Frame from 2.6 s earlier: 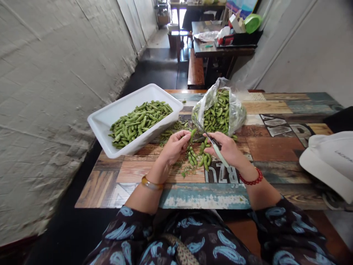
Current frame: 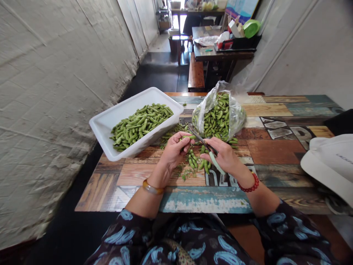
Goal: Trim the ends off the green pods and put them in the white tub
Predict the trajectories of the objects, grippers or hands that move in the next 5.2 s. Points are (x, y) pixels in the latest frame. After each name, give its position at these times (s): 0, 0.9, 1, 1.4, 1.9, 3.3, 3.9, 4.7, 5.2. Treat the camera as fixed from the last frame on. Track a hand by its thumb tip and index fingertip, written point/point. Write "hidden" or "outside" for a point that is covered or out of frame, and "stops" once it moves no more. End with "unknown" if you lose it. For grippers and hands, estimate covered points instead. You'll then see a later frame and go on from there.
scissors with pale green handles: (206, 145) (214, 145) (215, 145) (216, 144) (208, 147) (208, 149) (206, 148) (211, 145) (223, 138)
handful of green pods: (188, 138) (189, 152) (191, 154) (189, 146) (185, 139) (186, 138) (185, 139) (186, 141) (153, 101)
left hand: (191, 138)/(190, 137) (195, 154)/(197, 154) (194, 156)/(198, 156) (195, 147)/(194, 150) (193, 140)/(191, 141) (192, 138)/(188, 138) (192, 138)/(189, 138) (188, 138)/(185, 137) (164, 107)/(159, 100)
right hand: (200, 157)/(201, 144) (204, 149)/(204, 138) (204, 149)/(205, 137) (206, 147)/(206, 137) (202, 157)/(200, 144) (202, 157)/(199, 146) (202, 157)/(198, 150) (203, 150)/(201, 144) (215, 144)/(211, 136)

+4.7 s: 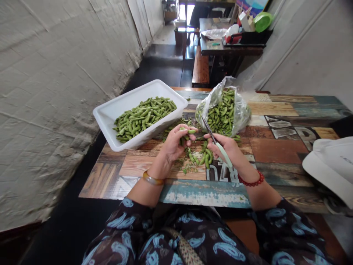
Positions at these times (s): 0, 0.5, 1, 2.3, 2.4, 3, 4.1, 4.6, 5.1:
scissors with pale green handles: (213, 139) (226, 133) (234, 130) (212, 141) (212, 142) (215, 142) (214, 142) (224, 134) (221, 136)
handful of green pods: (189, 135) (158, 92) hidden hidden hidden hidden hidden hidden hidden
left hand: (191, 131)/(188, 131) (169, 99)/(164, 91) (190, 156)/(191, 158) (206, 138)/(207, 139) (206, 138)/(208, 139) (206, 138)/(205, 139) (201, 135)/(199, 135) (200, 138)/(200, 138) (206, 145)/(203, 145)
right hand: (206, 144)/(204, 139) (218, 138)/(214, 131) (225, 135)/(220, 127) (208, 155)/(207, 136) (208, 155)/(206, 136) (208, 151)/(209, 136) (206, 151)/(209, 137) (213, 142)/(217, 130) (212, 142)/(215, 130)

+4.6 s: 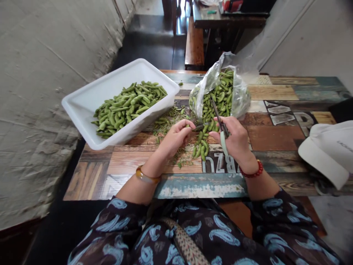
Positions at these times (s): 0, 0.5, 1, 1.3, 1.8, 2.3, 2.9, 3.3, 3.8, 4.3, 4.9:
scissors with pale green handles: (220, 125) (217, 127) (221, 128) (218, 128) (210, 134) (209, 135) (212, 131) (213, 130) (211, 135) (219, 129) (219, 132)
handful of green pods: (188, 128) (191, 134) (194, 129) (192, 130) (188, 131) (189, 132) (184, 127) (190, 125) (189, 126) (183, 136) (197, 137)
left hand: (193, 130)/(194, 131) (200, 137)/(197, 137) (196, 127)/(198, 128) (197, 126)/(195, 131) (200, 131)/(199, 132) (200, 134)/(200, 136) (196, 129)/(190, 128) (192, 124)/(185, 125) (195, 126)/(187, 126) (193, 131)/(190, 127) (202, 140)/(200, 141)
right hand: (208, 134)/(213, 121) (207, 134)/(211, 121) (210, 134)/(212, 122) (208, 136)/(209, 124) (203, 148)/(203, 130) (204, 148)/(201, 130) (205, 142)/(206, 128) (203, 144)/(206, 127) (202, 146)/(203, 131) (208, 135)/(210, 123) (207, 136)/(209, 123)

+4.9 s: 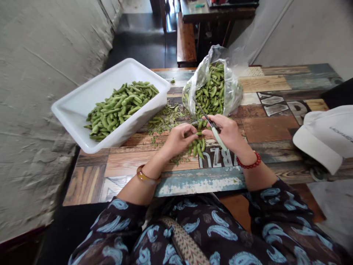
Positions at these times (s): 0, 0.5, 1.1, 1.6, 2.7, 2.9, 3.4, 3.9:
scissors with pale green handles: (213, 127) (205, 130) (203, 131) (205, 129) (209, 125) (208, 125) (209, 126) (204, 129)
handful of green pods: (192, 134) (181, 126) (180, 128) (180, 124) (176, 133) (181, 131) (180, 129) (179, 126)
left hand: (197, 136)/(195, 137) (193, 127)/(185, 129) (194, 129)/(187, 132) (187, 124)/(182, 124) (186, 121)/(181, 126) (194, 136)/(191, 136) (189, 145)/(190, 146) (189, 128)/(187, 126)
right hand: (201, 132)/(202, 119) (198, 145)/(197, 126) (197, 145)/(196, 130) (197, 143)/(197, 126) (199, 136)/(200, 122) (199, 136)/(200, 122) (200, 135)/(200, 122) (198, 144)/(197, 126)

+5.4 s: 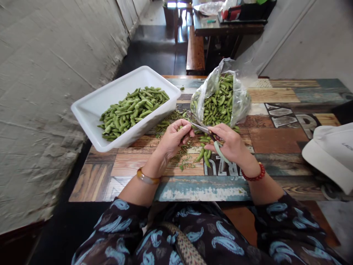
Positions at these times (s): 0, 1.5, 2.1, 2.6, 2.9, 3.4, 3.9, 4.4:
scissors with pale green handles: (211, 134) (222, 130) (220, 131) (211, 135) (211, 136) (211, 138) (216, 133) (210, 134)
handful of green pods: (183, 130) (204, 151) (191, 133) (190, 135) (189, 134) (189, 133) (189, 129) (183, 131)
left hand: (195, 126)/(190, 129) (203, 157)/(200, 155) (198, 131)/(194, 132) (199, 132)/(199, 135) (200, 134)/(202, 137) (201, 134)/(201, 138) (195, 127)/(193, 127) (196, 129)/(191, 127)
right hand: (205, 147)/(204, 130) (211, 136)/(213, 122) (209, 139)/(211, 124) (204, 150)/(204, 131) (204, 150)/(203, 132) (205, 151)/(203, 135) (206, 143)/(207, 129) (202, 149)/(204, 131)

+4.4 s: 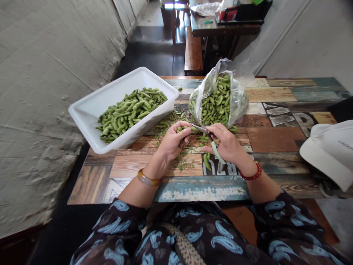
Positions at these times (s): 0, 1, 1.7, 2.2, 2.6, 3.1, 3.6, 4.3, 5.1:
scissors with pale green handles: (208, 134) (222, 128) (234, 125) (230, 125) (219, 132) (209, 136) stops
handful of green pods: (181, 132) (162, 115) hidden hidden hidden hidden hidden hidden hidden
handful of green pods: hidden (205, 149) (208, 148) (198, 136) (191, 127) (190, 132) (186, 135) stops
left hand: (194, 129)/(189, 128) (176, 109)/(174, 115) (203, 142)/(206, 144) (202, 140)/(198, 139) (196, 132)/(197, 134) (197, 135)/(198, 137) (195, 135)/(199, 134) (196, 136)/(199, 136) (194, 135)/(195, 135)
right hand: (201, 150)/(203, 131) (210, 136)/(213, 123) (221, 127)/(223, 116) (218, 129)/(219, 118) (208, 137)/(209, 125) (203, 147)/(202, 134) (203, 149)/(200, 134) (202, 152)/(199, 134) (203, 148)/(202, 137)

